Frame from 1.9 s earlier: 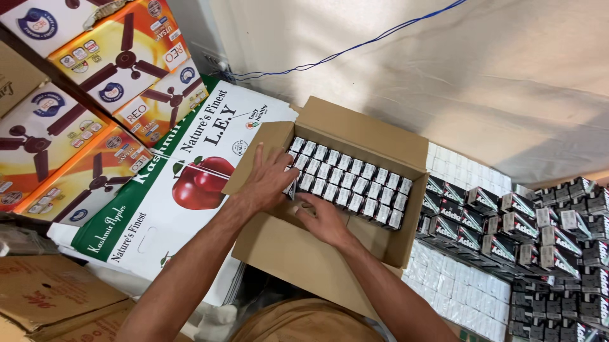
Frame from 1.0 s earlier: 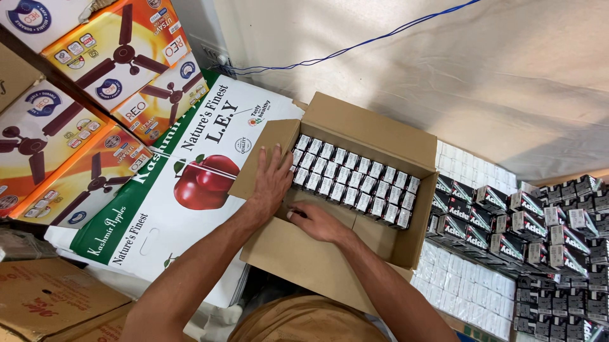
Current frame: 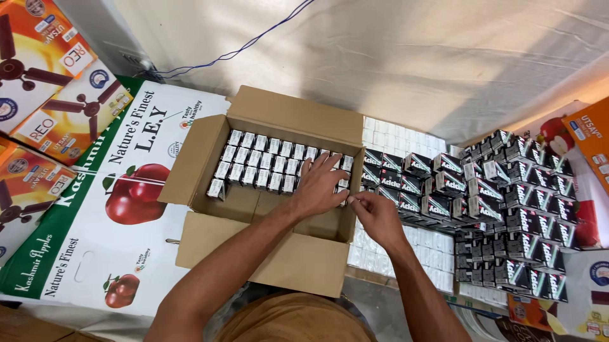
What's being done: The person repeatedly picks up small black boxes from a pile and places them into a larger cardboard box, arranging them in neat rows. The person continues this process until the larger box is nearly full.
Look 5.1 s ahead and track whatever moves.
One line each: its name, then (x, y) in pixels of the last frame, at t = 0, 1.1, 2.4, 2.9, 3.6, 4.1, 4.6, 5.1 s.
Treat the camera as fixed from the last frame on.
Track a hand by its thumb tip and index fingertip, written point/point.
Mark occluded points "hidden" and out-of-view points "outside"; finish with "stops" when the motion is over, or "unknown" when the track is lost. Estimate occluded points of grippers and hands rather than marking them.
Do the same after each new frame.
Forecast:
small black box: (388, 196) (391, 195) hidden hidden hidden (230, 190) stops
left hand: (345, 192)/(347, 179) (375, 204)/(388, 180) (229, 192)/(237, 180) (231, 187)/(236, 182) (270, 187)/(264, 173) (356, 194)/(354, 181) (368, 190)/(363, 176) (362, 186)/(376, 156)
right hand: (351, 201)/(349, 202) (386, 210)/(396, 188) (236, 207)/(235, 206) (235, 212)/(236, 205) (279, 206)/(275, 197) (367, 190)/(365, 182) (373, 189)/(376, 168) (376, 186)/(391, 168)

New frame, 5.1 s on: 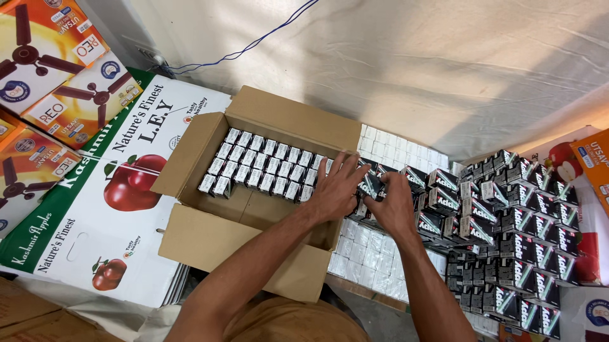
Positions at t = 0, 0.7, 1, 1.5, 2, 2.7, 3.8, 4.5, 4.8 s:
small black box: (370, 185) (298, 191) (252, 199) (234, 191) (238, 191) (233, 190) stops
small black box: (367, 166) (367, 166) (367, 166) (367, 166) (367, 166) (367, 166) (363, 167) (365, 167) (381, 162)
small black box: (387, 172) (387, 172) (387, 172) (387, 172) (387, 172) (387, 172) (405, 172) (415, 157) (415, 157)
left hand: (351, 195)/(368, 166) (297, 203)/(301, 178) (252, 208)/(259, 190) (233, 194)/(239, 181) (233, 196)/(239, 178) (284, 190)/(275, 188) (359, 194)/(363, 170) (359, 195)/(364, 170) (364, 182)/(377, 149)
right hand: (365, 197)/(383, 180) (304, 205)/(306, 184) (256, 219)/(260, 200) (226, 207)/(232, 203) (223, 211)/(227, 210) (295, 225)/(309, 230) (365, 179)/(363, 160) (367, 176)/(365, 160) (377, 173)/(388, 150)

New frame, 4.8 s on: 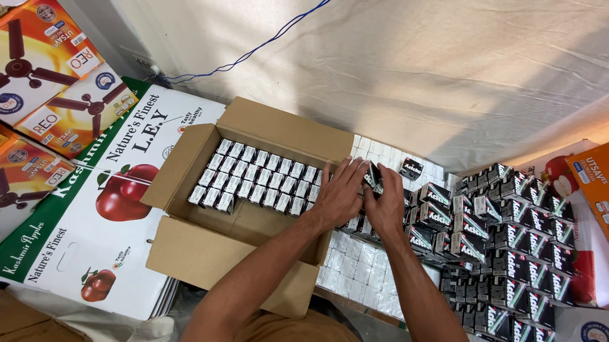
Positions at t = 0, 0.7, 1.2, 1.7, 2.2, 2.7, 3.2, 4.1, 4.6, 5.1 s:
small black box: (372, 176) (284, 196) (240, 206) stops
small black box: (411, 169) (411, 169) (411, 169) (411, 169) (411, 169) (411, 169) (409, 171) (406, 170) (394, 147) (309, 181)
left hand: (356, 196)/(368, 163) (279, 207)/(289, 184) (239, 217)/(247, 197) (240, 211)/(247, 194) (237, 213)/(248, 195) (291, 199)/(291, 196) (407, 150)/(395, 152) (392, 142)/(402, 161) (385, 152)/(376, 145) (298, 189)/(299, 177)
right hand: (369, 187)/(379, 164) (290, 214)/(294, 184) (242, 220)/(249, 198) (238, 211)/(248, 225) (245, 212)/(252, 224) (293, 196)/(287, 197) (410, 156)/(408, 153) (400, 161)/(406, 164) (384, 150)/(401, 140) (309, 184)/(314, 172)

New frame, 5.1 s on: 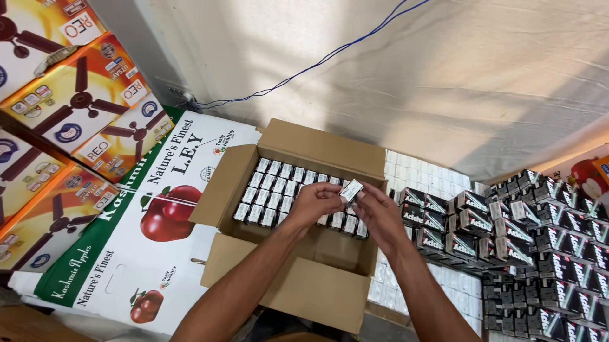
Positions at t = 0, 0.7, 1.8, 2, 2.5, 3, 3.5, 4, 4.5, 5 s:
small black box: (351, 192) (294, 225) (295, 231) (295, 234) (297, 230) stops
left hand: (345, 200)/(343, 188) (290, 235)/(292, 216) (295, 250)/(301, 209) (296, 245)/(305, 212) (286, 237)/(313, 209) (287, 233)/(305, 208) (323, 223)/(324, 220) (401, 204)/(399, 205) (399, 192)/(394, 203) (407, 196)/(400, 200)
right hand: (356, 194)/(357, 183) (298, 226)/(305, 219) (301, 234)/(307, 226) (300, 239)/(308, 232) (298, 237)/(301, 235) (295, 233)/(300, 233) (325, 235)/(324, 232) (409, 217)/(409, 211) (411, 227)/(413, 206) (413, 224)/(421, 202)

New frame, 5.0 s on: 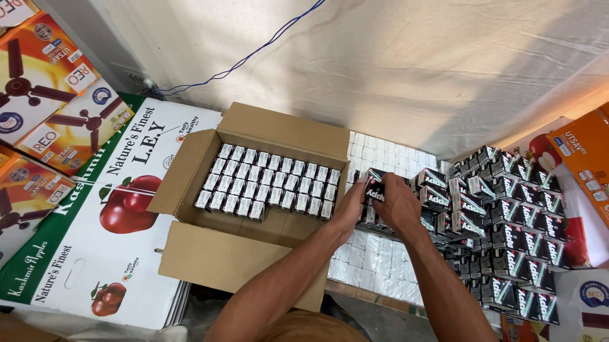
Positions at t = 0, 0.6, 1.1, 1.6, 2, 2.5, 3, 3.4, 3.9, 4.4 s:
small black box: (375, 191) (323, 193) (277, 215) (271, 215) stops
small black box: hidden (374, 179) (374, 179) (374, 179) (374, 179) (374, 179) (374, 179) (376, 178) (375, 178) (359, 188)
left hand: (363, 173)/(362, 179) (316, 201)/(329, 174) (273, 226)/(279, 207) (270, 222)/(272, 201) (269, 224)/(270, 203) (274, 215)/(270, 201) (334, 211)/(337, 201) (373, 174)/(370, 181) (379, 192)/(359, 179) (346, 195)/(349, 184)
right hand: (376, 202)/(384, 181) (325, 206)/(338, 187) (282, 230)/(285, 210) (274, 215)/(279, 230) (276, 215)/(280, 232) (284, 212)/(289, 230) (373, 215)/(369, 220) (376, 186)/(380, 168) (370, 185)/(381, 168) (354, 207)/(369, 179)

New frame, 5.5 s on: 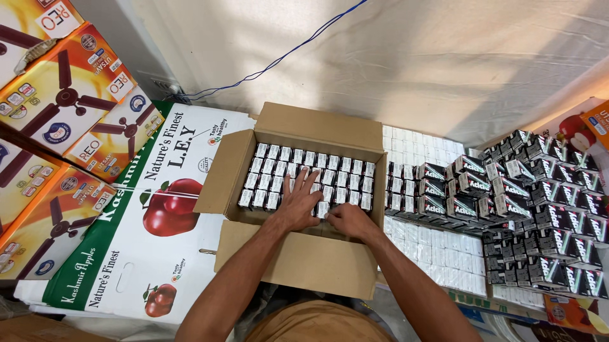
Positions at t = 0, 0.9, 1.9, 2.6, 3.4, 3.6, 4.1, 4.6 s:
small black box: (432, 206) (432, 206) (421, 203) (408, 190) (338, 212) stops
left hand: (316, 221)/(318, 203) (316, 223)/(318, 201) (422, 187)/(414, 195) (394, 203)/(405, 175) (331, 221)/(336, 200) stops
right hand: (329, 216)/(328, 224) (329, 207)/(335, 221) (426, 215)/(419, 190) (408, 205)/(421, 173) (346, 217)/(345, 203) (340, 214)/(341, 222) (343, 219)/(338, 220) (345, 220)/(348, 222)

